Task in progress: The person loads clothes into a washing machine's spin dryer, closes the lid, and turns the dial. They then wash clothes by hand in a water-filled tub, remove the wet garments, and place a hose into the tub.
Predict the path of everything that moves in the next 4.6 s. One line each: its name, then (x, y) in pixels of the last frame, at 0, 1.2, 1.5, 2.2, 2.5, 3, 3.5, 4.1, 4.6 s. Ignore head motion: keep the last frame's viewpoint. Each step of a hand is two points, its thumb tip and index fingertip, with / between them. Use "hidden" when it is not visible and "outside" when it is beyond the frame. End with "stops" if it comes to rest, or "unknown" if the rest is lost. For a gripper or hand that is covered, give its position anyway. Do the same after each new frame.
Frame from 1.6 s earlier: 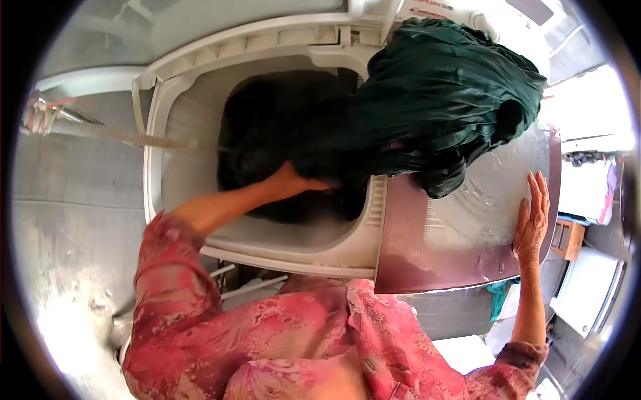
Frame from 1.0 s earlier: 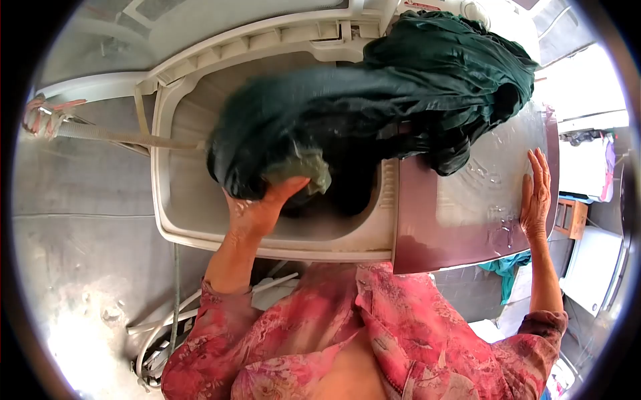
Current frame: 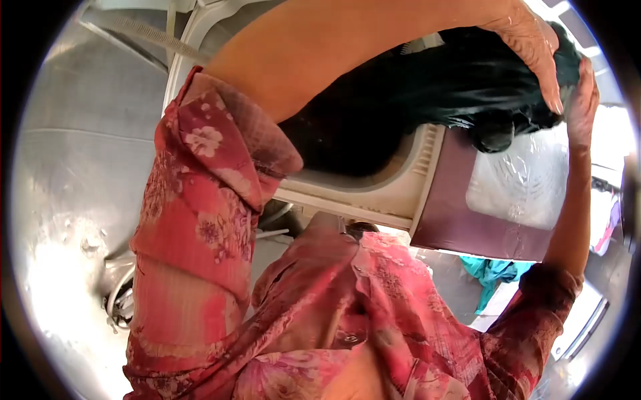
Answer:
dark green garment with long straps: (466, 85) (476, 79) (473, 76) (527, 80) (506, 76) (493, 72) (502, 82) (477, 71) (478, 70)
left hand: (558, 107)/(534, 64) outside/(294, 29) (356, 12)/(345, 37) (282, 120)/(281, 141) (206, 167)/(211, 171) (418, 137)/(414, 105) (460, 197)/(453, 196) (316, 94)/(313, 79) (337, 81)/(347, 70)
right hand: (572, 70)/(579, 53) (579, 55)/(557, 45) (579, 59)/(560, 48) (578, 58)/(558, 50) (579, 60)/(559, 49) (569, 51)/(553, 42) (569, 50)/(553, 41) (569, 49)/(550, 40) (581, 62)/(556, 46)

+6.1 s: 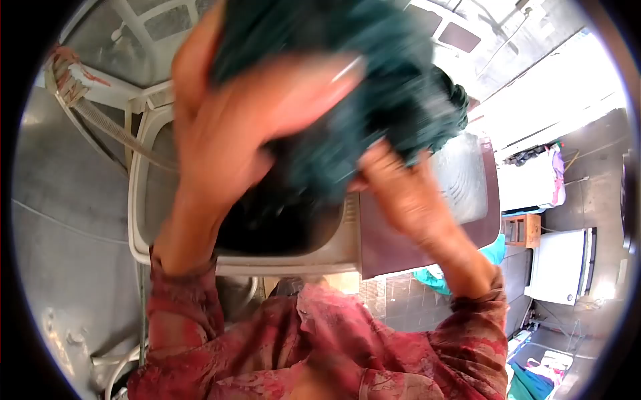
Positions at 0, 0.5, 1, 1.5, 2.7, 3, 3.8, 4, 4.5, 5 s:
dark green garment with long straps: (366, 85) (422, 126) (406, 113) (422, 126) (390, 115) (379, 114) (407, 116) (373, 120) (392, 107) (404, 107)
shiny black garment: hidden hidden hidden hidden (295, 232) (287, 217) (228, 223) (233, 215) (236, 217) (225, 220)
left hand: (307, 121)/(323, 74) (478, 123)/(461, 51) (340, 143)/(334, 133) (513, 48)/(493, 26) (302, 220)/(311, 196) (298, 225)/(304, 218) (181, 220)/(179, 210) (183, 221)/(179, 209) (187, 236)/(184, 225) (189, 233)/(184, 220)
right hand: (367, 137)/(343, 144) (468, 101)/(451, 96) (468, 142)/(448, 129) (510, 68)/(531, 38) (342, 184)/(342, 174) (336, 208)/(347, 200) (513, 72)/(513, 63) (410, 125)/(395, 86) (412, 90)/(402, 56) (335, 195)/(331, 186)

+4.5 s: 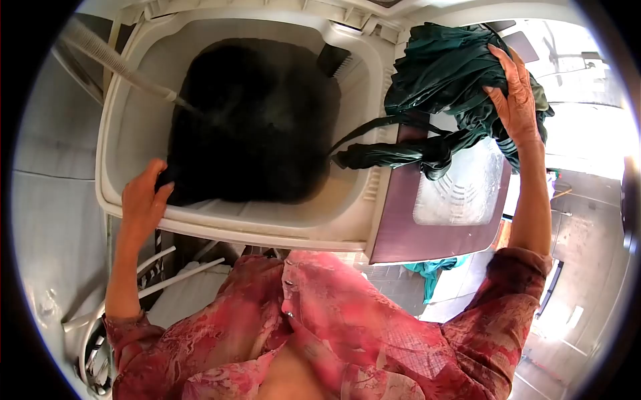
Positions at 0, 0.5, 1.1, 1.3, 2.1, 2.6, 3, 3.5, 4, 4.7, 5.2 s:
dark green garment with long straps: (456, 90) (458, 92) (463, 97) (466, 88) (485, 92) (480, 111) (473, 109) (477, 113) stops
shiny black garment: (230, 165) (222, 166) (231, 164) (234, 161) (242, 160) (239, 156) (246, 157) (240, 167) (321, 166) (537, 210) (433, 185)
left hand: (166, 185)/(164, 169) (169, 180)/(165, 163) (170, 180)/(164, 166) (169, 180)/(163, 166) (170, 181)/(164, 170) (162, 184)/(156, 172) (167, 179)/(163, 166) (194, 190)/(191, 168) (225, 199)/(239, 124) (550, 213)/(544, 194) (351, 163)/(367, 129)
right hand: (482, 84)/(491, 48) (352, 159)/(350, 147) (553, 106)/(559, 100) (464, 138)/(507, 102) (537, 114)/(541, 91) (517, 96)/(521, 105) (509, 74)/(507, 72) (322, 214)/(320, 150) (281, 202)/(281, 171) unknown

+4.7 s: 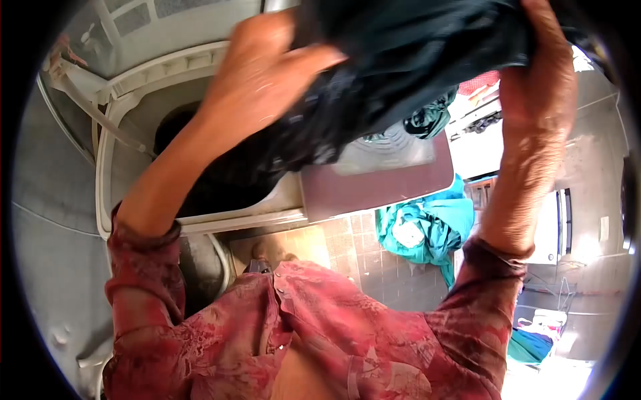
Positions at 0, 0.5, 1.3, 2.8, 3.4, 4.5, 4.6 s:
shiny black garment: (386, 80) (348, 143) (371, 142) (363, 168) stops
dark green garment with khaki lining: hidden hidden hidden (200, 195) (194, 179) (220, 152) (215, 151)
left hand: (335, 56)/(322, 52) (262, 146)/(268, 120) (378, 99)/(391, 96) (197, 196)/(194, 179) (189, 165)/(194, 151) (181, 127)/(209, 120) (164, 129)/(192, 115)
right hand: (495, 46)/(487, 14) (420, 140)/(407, 123) (418, 130)/(411, 103) (401, 148)/(397, 117) (374, 129)/(381, 111) (266, 191)/(291, 118) (242, 183)/(254, 145)

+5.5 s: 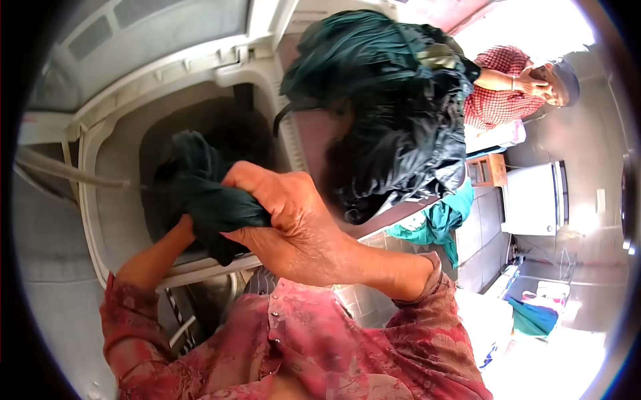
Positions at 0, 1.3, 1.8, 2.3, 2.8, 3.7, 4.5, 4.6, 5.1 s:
shiny black garment: (401, 150) (401, 150) (401, 150) (401, 150) (401, 150) (401, 150) (401, 150) (401, 150) (408, 168)
dark green garment with khaki lining: (210, 195) (313, 136) (332, 128) (332, 127) (348, 101) (371, 65) (422, 88) (397, 72) (408, 77)
left hand: (234, 204)/(237, 183) (217, 188)/(228, 153) (271, 187)/(273, 165) (179, 167)/(161, 129) unknown
right hand: (226, 228)/(220, 203) (442, 101)/(438, 72) (440, 85)/(433, 62) (464, 102)/(459, 79) unknown

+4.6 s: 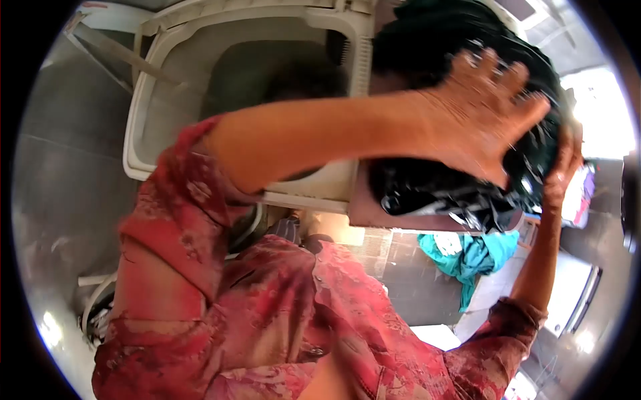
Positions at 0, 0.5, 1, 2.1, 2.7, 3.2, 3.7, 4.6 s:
shiny black garment: (441, 190) (459, 197) (473, 188) (507, 193) stops
dark green garment with khaki lining: (491, 90) (500, 100) (517, 126) (489, 91) stops
dark teal garment: (306, 80) (306, 80) (306, 80) (306, 80) (308, 97) (298, 91) (288, 113) (212, 85)
left hand: (503, 175)/(544, 104) (469, 198)/(531, 118) (452, 147)/(495, 156) (298, 94)/(305, 81) (325, 110)/(323, 91) (329, 117)/(337, 105) (292, 148)/(294, 148) unknown
right hand: (564, 132)/(568, 117) (557, 129)/(562, 105) (525, 140)/(538, 125) unknown

